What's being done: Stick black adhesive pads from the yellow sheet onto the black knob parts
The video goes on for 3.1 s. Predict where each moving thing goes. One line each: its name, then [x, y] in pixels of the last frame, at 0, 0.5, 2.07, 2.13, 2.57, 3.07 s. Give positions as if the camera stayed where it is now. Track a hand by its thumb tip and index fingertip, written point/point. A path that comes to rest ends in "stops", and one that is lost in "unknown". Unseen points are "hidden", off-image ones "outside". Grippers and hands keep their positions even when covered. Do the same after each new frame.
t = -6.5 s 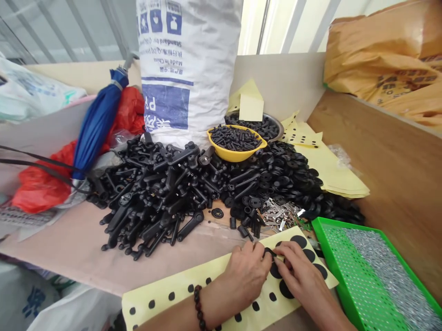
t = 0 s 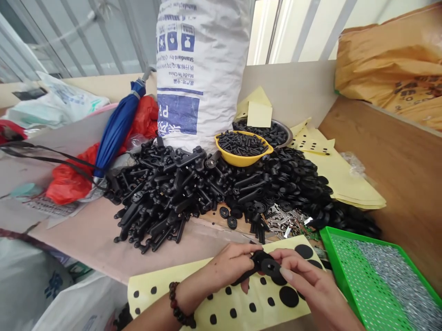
black plastic knob handle: [250, 268] [253, 271] [254, 272] [254, 273] [251, 287] hidden
round black adhesive pad: [270, 267] [268, 269] [266, 277] [265, 277] [257, 287] hidden
left hand: [258, 267]/[273, 262] [257, 259]/[268, 276] [264, 272]/[264, 271] [264, 271]/[263, 269] [261, 277]/[261, 278] unknown
right hand: [281, 267]/[283, 281] [277, 266]/[282, 281] [279, 268]/[268, 271] [282, 267]/[269, 266] [261, 279]/[243, 266] [301, 293]/[293, 290]

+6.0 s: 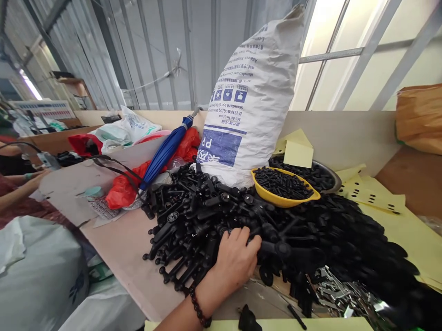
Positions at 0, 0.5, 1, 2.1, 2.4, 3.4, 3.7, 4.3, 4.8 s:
black plastic knob handle: [266, 246] [274, 260] [283, 238] outside outside outside outside outside outside
left hand: [253, 251]/[259, 240] [263, 262]/[266, 265] [276, 245]/[279, 243] outside outside outside outside outside outside

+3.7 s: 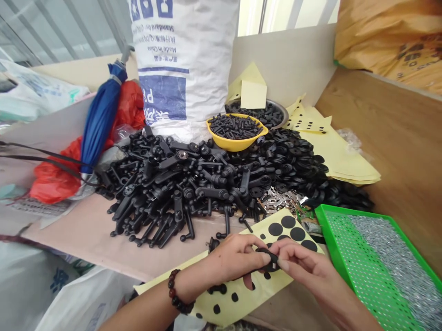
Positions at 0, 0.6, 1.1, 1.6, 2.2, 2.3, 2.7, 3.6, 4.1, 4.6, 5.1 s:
black plastic knob handle: [213, 264] [213, 264] [213, 264] [213, 264] [213, 264] [213, 264] [213, 264] [230, 257] [250, 264] stops
round black adhesive pad: [271, 260] [268, 260] [262, 267] hidden hidden hidden hidden hidden hidden hidden hidden
round black adhesive pad: [268, 252] [268, 252] [268, 252] [268, 252] [273, 250] [273, 248] [272, 252] [276, 265] [281, 258] [272, 260] [268, 261]
left hand: [268, 260]/[273, 259] [265, 258]/[264, 254] [269, 262]/[265, 257] [162, 287]/[169, 278] [275, 276]/[267, 261] [275, 277]/[268, 261] [275, 278]/[267, 260] [229, 255]/[233, 244] [264, 272]/[260, 251] [257, 271]/[264, 251] [254, 266]/[264, 251]
right hand: [276, 258]/[284, 272] [284, 255]/[273, 257] [269, 260]/[250, 250] [283, 255]/[276, 254] [281, 252]/[274, 247] [280, 250]/[274, 249] [278, 251]/[278, 262] [284, 263]/[290, 272] [286, 253]/[290, 266] [280, 255]/[290, 274] [277, 255]/[286, 272]

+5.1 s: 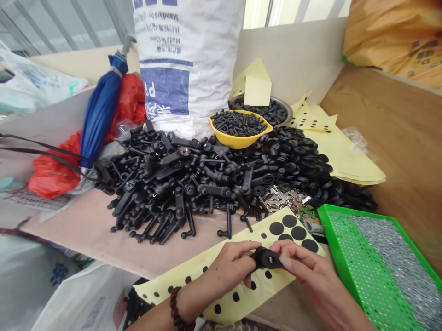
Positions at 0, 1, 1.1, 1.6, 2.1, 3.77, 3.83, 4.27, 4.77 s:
yellow adhesive pad sheet: [233, 271] [233, 271] [233, 271] [233, 271] [233, 271] [233, 271] [232, 271] [214, 274] [223, 265]
round black adhesive pad: [294, 257] [294, 257] [294, 257] [294, 257] [294, 257] [294, 257] [294, 257] [294, 257] [280, 263]
right hand: [280, 254]/[288, 270] [275, 256]/[282, 270] [275, 257]/[281, 270] [273, 258]/[281, 271] [272, 261]/[279, 274] [301, 256]/[294, 252] [299, 257]/[293, 251] [287, 260]/[286, 259] [289, 264]/[283, 264]

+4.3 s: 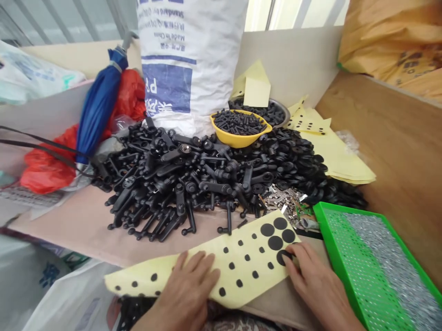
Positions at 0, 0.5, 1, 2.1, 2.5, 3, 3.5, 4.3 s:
yellow adhesive pad sheet: [218, 268] [229, 256] stops
black plastic knob handle: hidden hidden hidden [231, 219] [256, 246] [256, 250] [256, 255] [257, 259]
round black adhesive pad: [283, 257] [281, 257] hidden hidden [282, 240] [277, 244] [275, 247] [275, 251]
left hand: [201, 298]/[220, 274] [279, 282]/[276, 271] [278, 277]/[275, 266] [233, 230]/[235, 213] [258, 262]/[268, 237] [260, 262]/[274, 254] [262, 254]/[277, 260] [261, 256]/[277, 265]
right hand: [286, 256]/[285, 255] [288, 259]/[282, 259] [287, 255]/[286, 267] unknown

